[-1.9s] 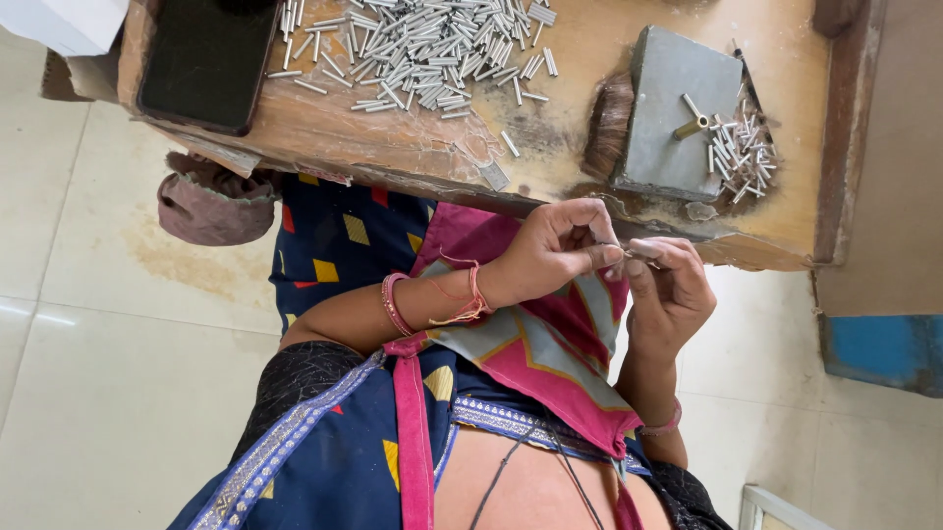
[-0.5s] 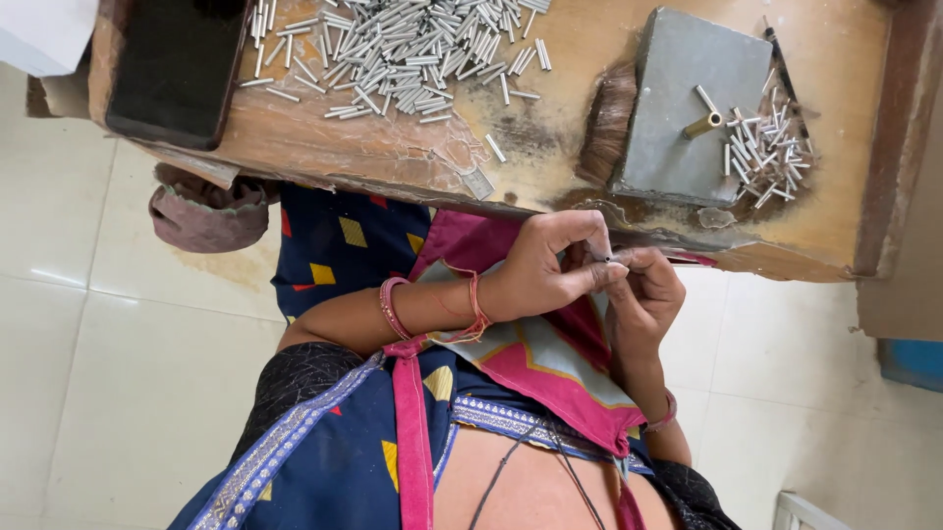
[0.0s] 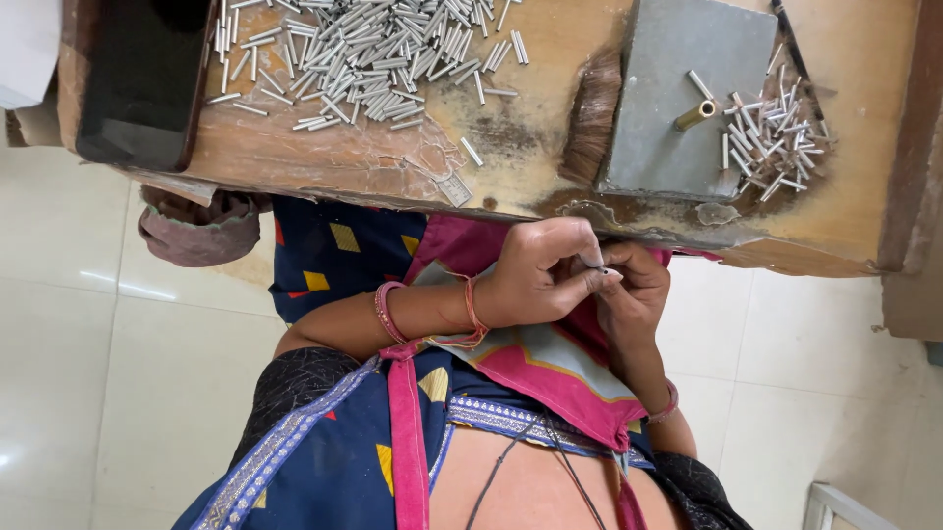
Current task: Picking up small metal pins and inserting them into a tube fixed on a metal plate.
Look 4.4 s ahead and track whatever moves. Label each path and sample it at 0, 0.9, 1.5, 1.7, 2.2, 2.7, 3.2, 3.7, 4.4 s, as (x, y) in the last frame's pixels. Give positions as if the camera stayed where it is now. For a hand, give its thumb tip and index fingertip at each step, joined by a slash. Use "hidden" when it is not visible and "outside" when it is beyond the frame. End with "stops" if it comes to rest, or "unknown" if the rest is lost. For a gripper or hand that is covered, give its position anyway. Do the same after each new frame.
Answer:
small silver pin with wire end: (606, 271) (610, 261) (633, 239) (645, 235) (643, 238) (640, 230) (642, 237) (652, 237) (651, 224)
left hand: (612, 274)/(585, 266) (616, 269)/(618, 263) (626, 283)/(628, 280) (625, 287)/(618, 285) (623, 283)/(600, 280) (610, 291)/(594, 281) (606, 296)/(580, 284) (607, 329)/(583, 314) (567, 341)/(535, 317)
right hand: (605, 272)/(601, 263) (622, 267)/(626, 255) (637, 273)/(653, 268) (647, 276)/(660, 271) (635, 283)/(652, 278) (625, 278)/(643, 276) (620, 287)/(642, 287) (619, 303)/(639, 300) (594, 307)/(611, 298)

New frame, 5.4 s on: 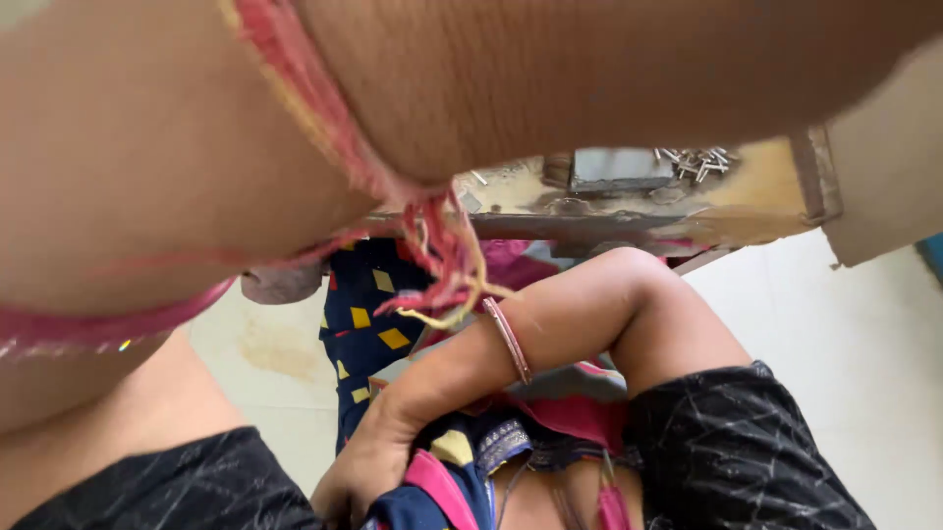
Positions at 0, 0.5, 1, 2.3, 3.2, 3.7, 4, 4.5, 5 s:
small silver pin with wire end: (618, 144) (623, 82) stops
right hand: outside (366, 505)/(361, 487) (366, 529)/(331, 524) outside (555, 211)/(548, 201) (533, 202)/(533, 191) (533, 206)/(537, 197) (549, 243)/(549, 235) (549, 245)/(550, 236)

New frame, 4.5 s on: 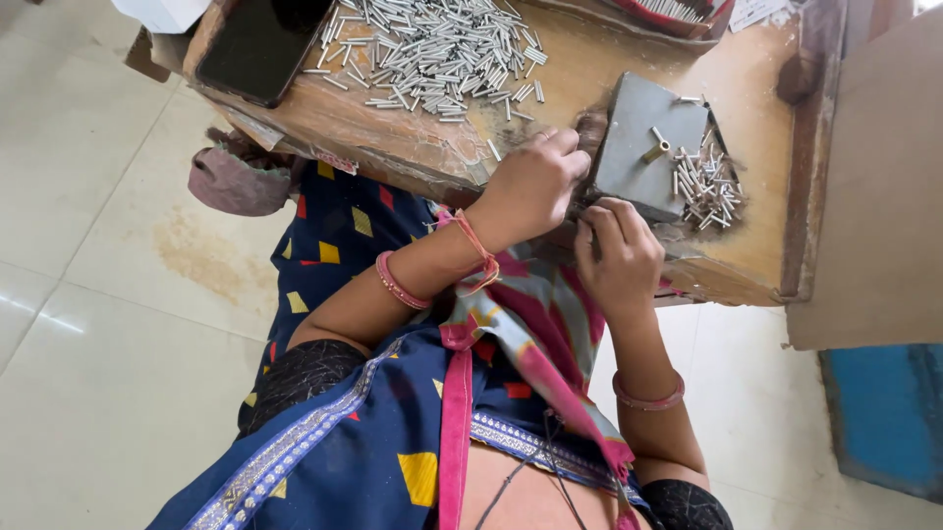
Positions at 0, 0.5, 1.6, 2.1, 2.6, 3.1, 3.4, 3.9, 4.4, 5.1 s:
small silver pin: (494, 150) (494, 150) (494, 150) (494, 150) (494, 150) hidden hidden hidden (604, 239) (611, 249)
thin copper wire strand: hidden hidden (604, 199) (573, 175) (593, 212) (596, 212) (601, 219) (609, 231) (619, 245) (617, 251)
left hand: (577, 183)/(577, 173) (569, 187)/(588, 176) (583, 210)/(587, 201) (553, 174)/(552, 169) (562, 199)/(564, 193) (512, 162)/(528, 149) (576, 228)/(587, 224) (583, 253)/(600, 224) (583, 247)/(595, 243) (600, 247)/(595, 240)
right hand: (585, 222)/(590, 214) (583, 225)/(590, 215) (606, 208)/(610, 205) (572, 199)/(578, 176) (603, 217)/(606, 211) (610, 211)/(615, 212) (621, 230)/(615, 228) (616, 235)/(611, 228) (639, 254)/(643, 248) (630, 253)/(634, 245)

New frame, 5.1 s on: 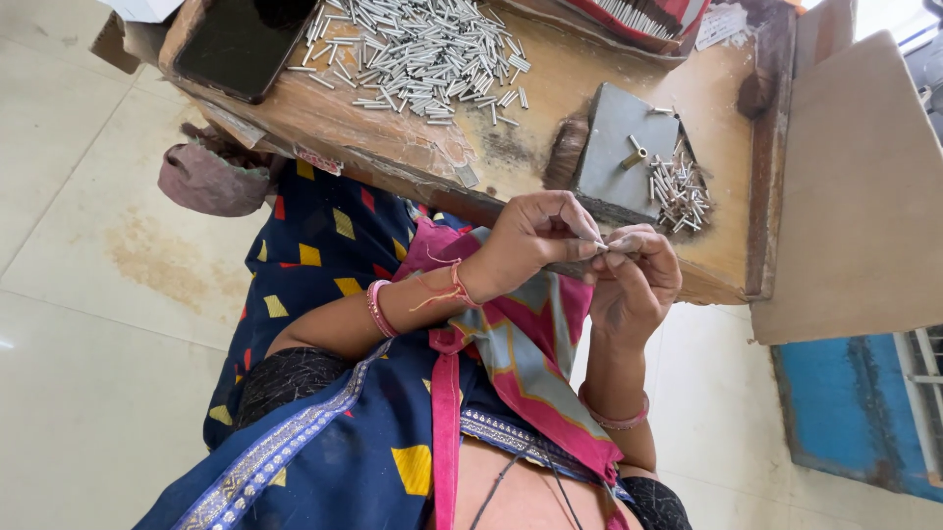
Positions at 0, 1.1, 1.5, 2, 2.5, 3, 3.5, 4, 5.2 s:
small silver pin: (603, 247) (603, 264) (602, 267) (602, 268) (609, 271) (606, 266) (601, 262) (558, 197) (556, 208)
thin copper wire strand: (607, 250) hidden hidden hidden (618, 278) (615, 272) (592, 234) (570, 197) (568, 209)
left hand: (591, 246)/(587, 240) (595, 268)/(589, 258) (593, 272)/(585, 265) (592, 272)/(583, 266) (597, 267)/(586, 270) (595, 266)/(584, 264) (593, 266)/(583, 258) (546, 193)/(531, 194) (547, 208)/(530, 210)
right hand: (619, 252)/(623, 245) (605, 271)/(615, 260) (600, 276)/(608, 268) (598, 278)/(606, 272) (605, 277)/(623, 257) (604, 275)/(629, 252) (597, 267)/(611, 263) (566, 217)/(572, 202) (566, 216)/(573, 193)

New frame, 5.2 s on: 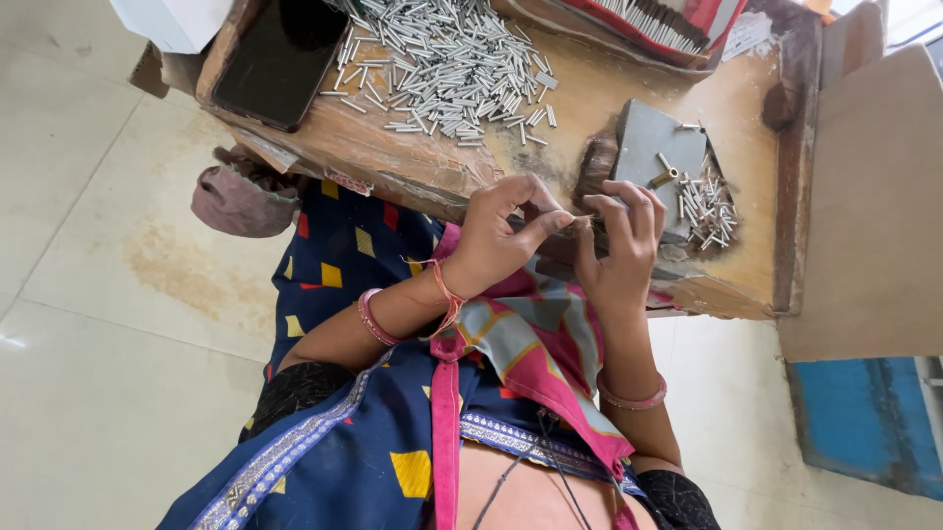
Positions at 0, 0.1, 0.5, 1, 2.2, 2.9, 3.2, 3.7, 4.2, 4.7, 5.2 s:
small silver pin: (575, 218) (575, 221) (586, 240) (594, 250) (586, 254) hidden hidden hidden hidden hidden hidden
left hand: (565, 216)/(548, 217) (567, 221)/(553, 224) (577, 233)/(562, 244) (588, 248)/(564, 253) (583, 251)/(570, 251) (589, 259)/(572, 254) (590, 262)/(572, 254) (591, 263)/(576, 255) (589, 258)/(578, 255) (588, 262)/(576, 255) (588, 266)/(576, 257)
right hand: (585, 222)/(592, 200) (576, 233)/(598, 200) (591, 248)/(602, 236) (594, 257)/(603, 250) (573, 262)/(584, 262) (549, 281)/(551, 272) (540, 289)/(540, 271) (523, 291)/(521, 277) (516, 294)/(516, 287) (525, 292)/(523, 284) (529, 296)/(528, 283)

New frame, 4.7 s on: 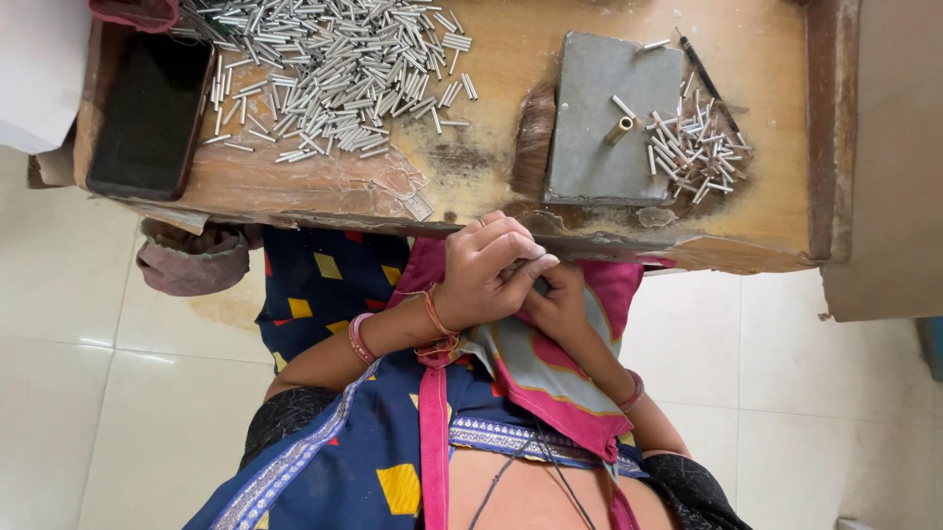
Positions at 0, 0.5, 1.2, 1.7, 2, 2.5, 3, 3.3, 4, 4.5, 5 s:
left hand: (553, 257)/(533, 255) (551, 264)/(529, 261) (553, 266)/(532, 265) (552, 261)/(534, 263) (554, 258)/(537, 260) (555, 257)/(540, 256) (554, 258)/(542, 257) (557, 259)/(542, 259) (562, 270)/(542, 267) (563, 268)/(550, 267) (568, 276)/(560, 266)
right hand: (515, 277)/(512, 268) (521, 280)/(516, 267) (520, 280)/(516, 270) (524, 277)/(522, 268) (526, 276)/(524, 269) (523, 279)/(521, 270) (524, 277)/(521, 273) (528, 276)/(524, 271) (539, 276)/(532, 265) (570, 271)/(562, 268) (584, 274)/(580, 275)

